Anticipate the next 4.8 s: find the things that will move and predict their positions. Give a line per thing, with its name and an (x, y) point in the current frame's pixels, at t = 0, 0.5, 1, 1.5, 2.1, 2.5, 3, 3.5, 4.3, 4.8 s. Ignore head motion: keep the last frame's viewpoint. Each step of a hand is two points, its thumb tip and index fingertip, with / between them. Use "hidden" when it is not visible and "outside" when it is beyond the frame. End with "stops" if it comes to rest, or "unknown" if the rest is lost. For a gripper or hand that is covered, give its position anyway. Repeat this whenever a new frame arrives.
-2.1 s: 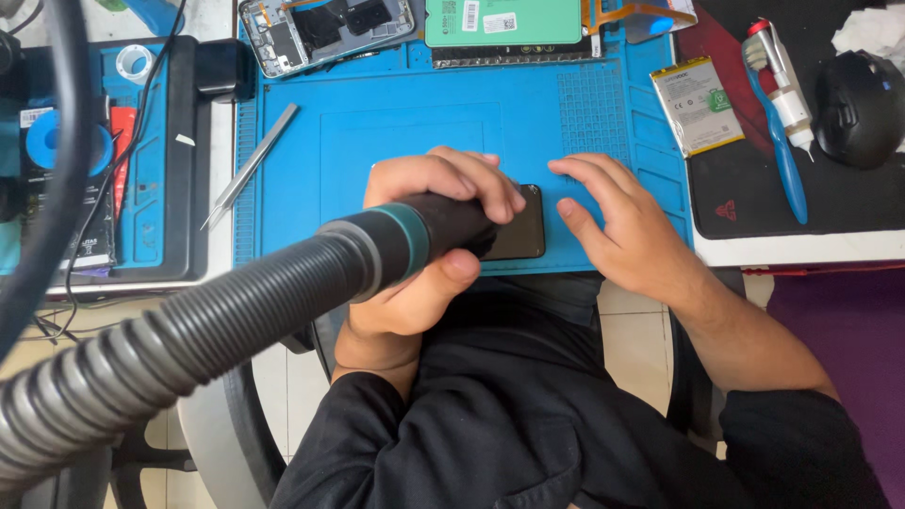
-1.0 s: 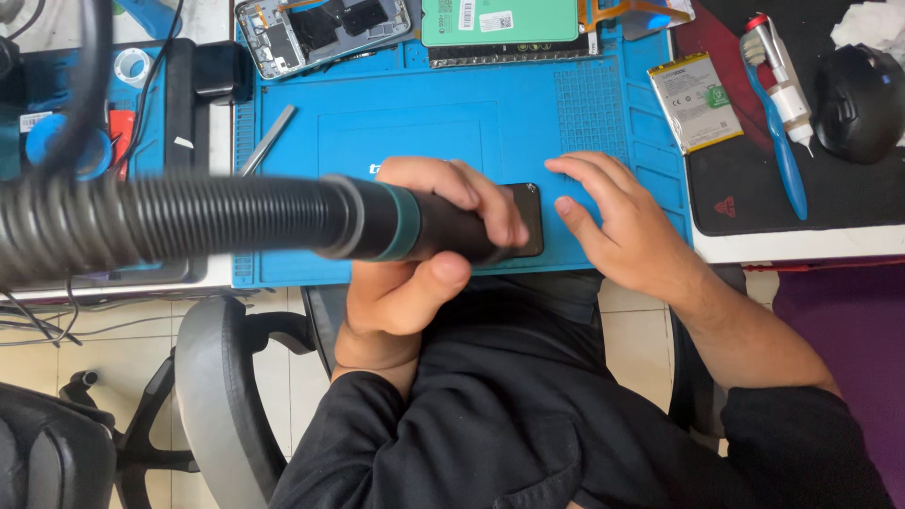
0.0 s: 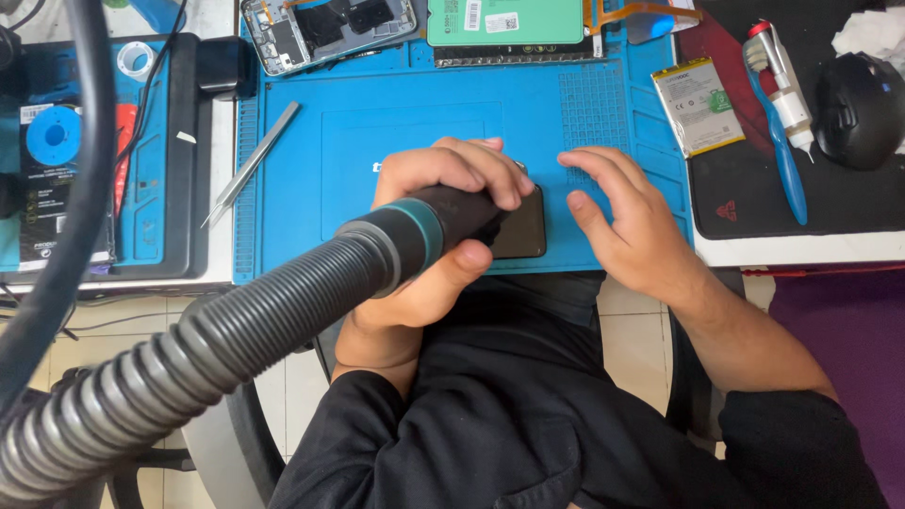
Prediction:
black hot air gun with teal ring and hose: (450, 222) (437, 225) (447, 244) (447, 232) (448, 222) (457, 242) (460, 225) (454, 227) (449, 225) (434, 233)
left hand: (493, 257)/(474, 182) (467, 267)/(466, 208) (467, 290)/(474, 228) (495, 272)/(477, 199) (485, 263)/(477, 193) (483, 282)/(489, 225) (493, 273)/(486, 197) (496, 272)/(484, 201) (495, 266)/(476, 192) (465, 279)/(467, 215)

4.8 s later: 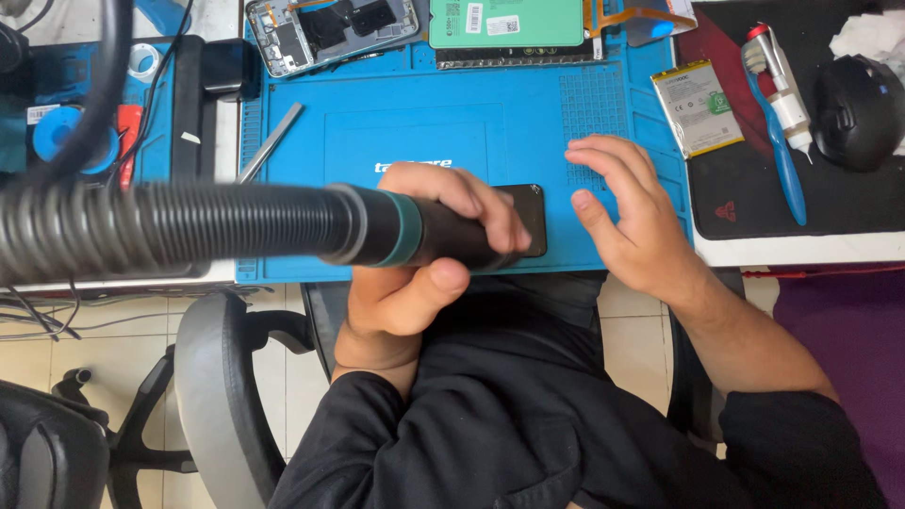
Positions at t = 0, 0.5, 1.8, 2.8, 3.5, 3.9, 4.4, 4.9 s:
black hot air gun with teal ring and hose: (436, 232) (454, 243) (454, 230) (436, 230) (446, 229) (451, 213) (444, 213) (454, 201)
left hand: (466, 276)/(468, 214) (468, 289)/(486, 227) (486, 268)/(479, 207) (458, 269)/(466, 216) (470, 267)/(479, 221) (488, 256)/(478, 180) (472, 254)/(470, 193) (487, 233)/(475, 168)

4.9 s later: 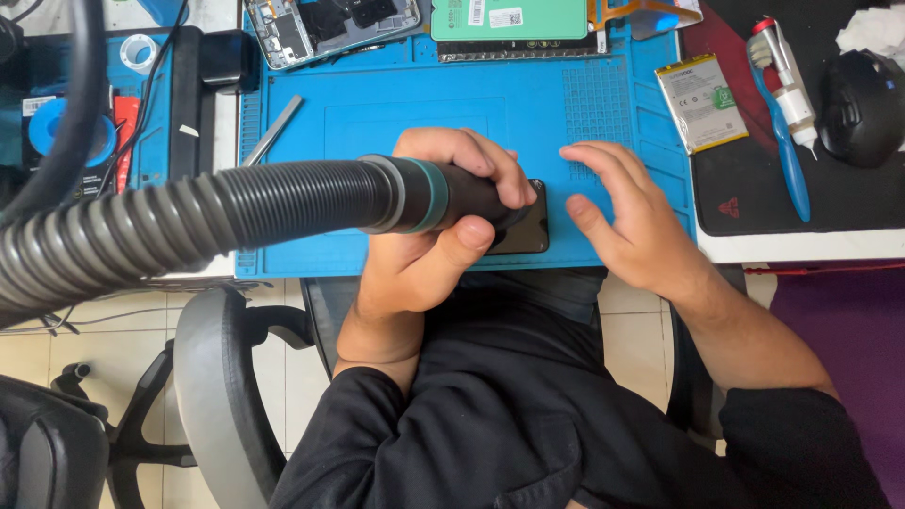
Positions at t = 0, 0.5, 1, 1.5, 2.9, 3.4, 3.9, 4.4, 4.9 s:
black hot air gun with teal ring and hose: (458, 197) (399, 200) (247, 183) (458, 208) (378, 191) (193, 203) (409, 206) (247, 189) (399, 180)
left hand: (492, 229)/(480, 163) (430, 225)/(418, 170) (253, 202)/(270, 148) (494, 229)/(482, 174) (411, 201)/(396, 171) (177, 188)/(192, 167) (438, 227)/(435, 165) (251, 176)/(259, 156) (429, 185)/(412, 155)
right hand: (568, 201)/(567, 153) (536, 262)/(541, 168) (535, 262)/(541, 170) (566, 207)/(566, 149) (578, 192)/(571, 151) (578, 192)/(571, 151) (578, 193)/(570, 151) (579, 195)/(568, 157) (570, 201)/(571, 150)

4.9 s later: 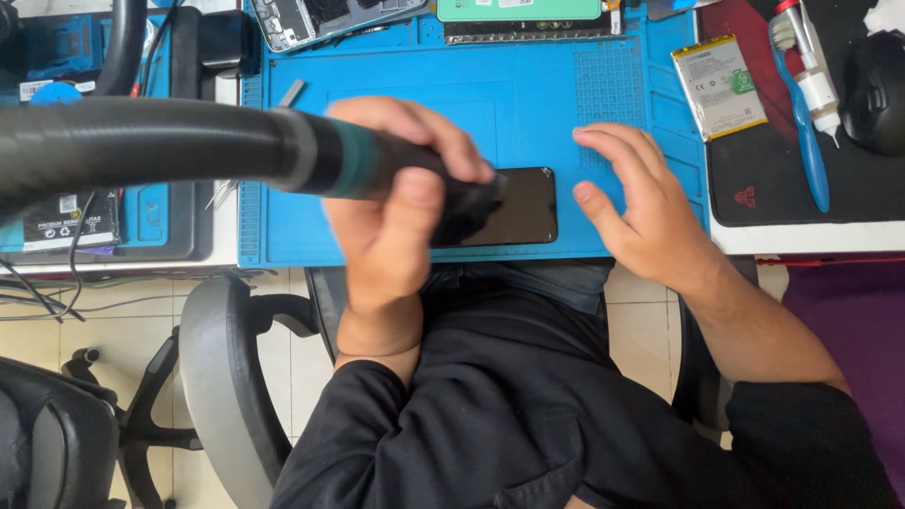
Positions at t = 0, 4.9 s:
black hot air gun with teal ring and hose: (399, 171) (243, 204)
left hand: (430, 176)/(413, 144) (209, 220)/(228, 172)

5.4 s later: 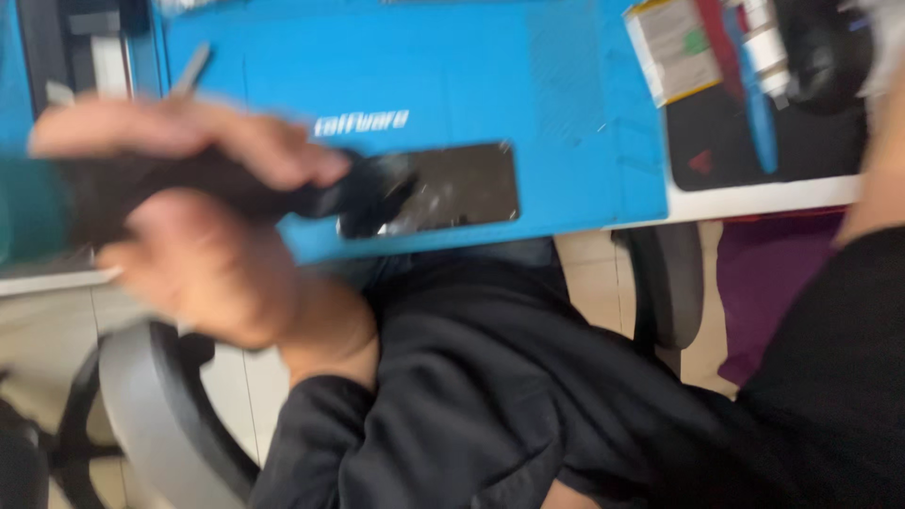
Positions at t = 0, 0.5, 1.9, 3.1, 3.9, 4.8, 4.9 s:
black hot air gun with teal ring and hose: (191, 191) (279, 222) (199, 278) (233, 243) (251, 242) (265, 249) (249, 250)
thin dark pry card: hidden hidden (482, 244) (468, 250) (452, 252) (472, 249) (478, 247)
left hand: (175, 222)/(204, 162) (307, 245)/(296, 190) (149, 353)/(183, 222) (236, 269)/(256, 199) (262, 266)/(282, 204) (281, 269)/(293, 207) (267, 274)/(282, 210)

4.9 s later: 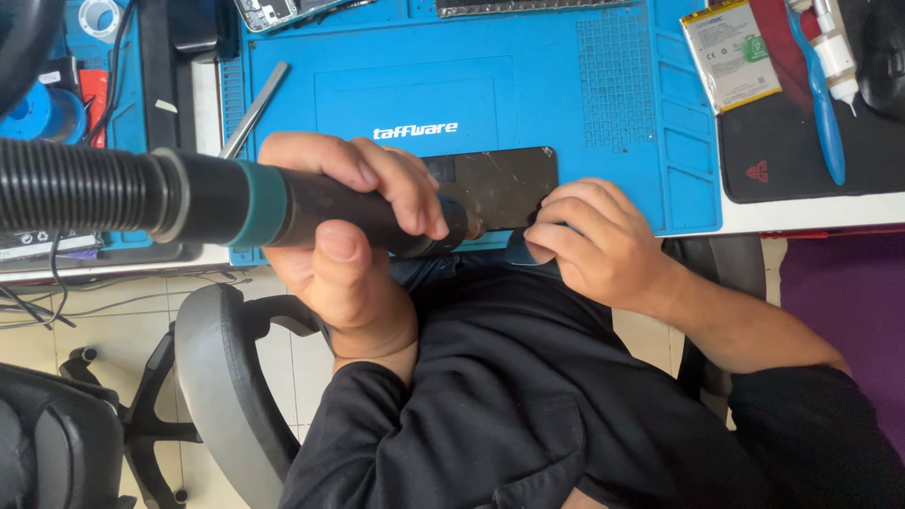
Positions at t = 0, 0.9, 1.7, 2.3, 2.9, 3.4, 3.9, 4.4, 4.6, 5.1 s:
black hot air gun with teal ring and hose: (328, 209) (353, 210) (371, 208) (318, 214) (326, 223) (400, 209) (283, 230) (413, 215) (398, 225) (287, 226)
thin dark pry card: (526, 247) (531, 243) (529, 246) (525, 246) (527, 244) (638, 155) (620, 153) stops
left hand: (343, 227)/(357, 182) (368, 231)/(375, 181) (386, 233)/(389, 173) (329, 234)/(341, 178) (346, 237)/(348, 177) (421, 230)/(419, 171) (291, 248)/(296, 178) (444, 240)/(437, 174) (428, 255)/(421, 184) (301, 250)/(306, 178)
right hand: (540, 239)/(535, 229) (542, 233)/(543, 228) (543, 231)/(541, 227) (533, 237)/(533, 232) (542, 232)/(544, 226) (634, 157)/(646, 158) (621, 163)/(634, 163) stops

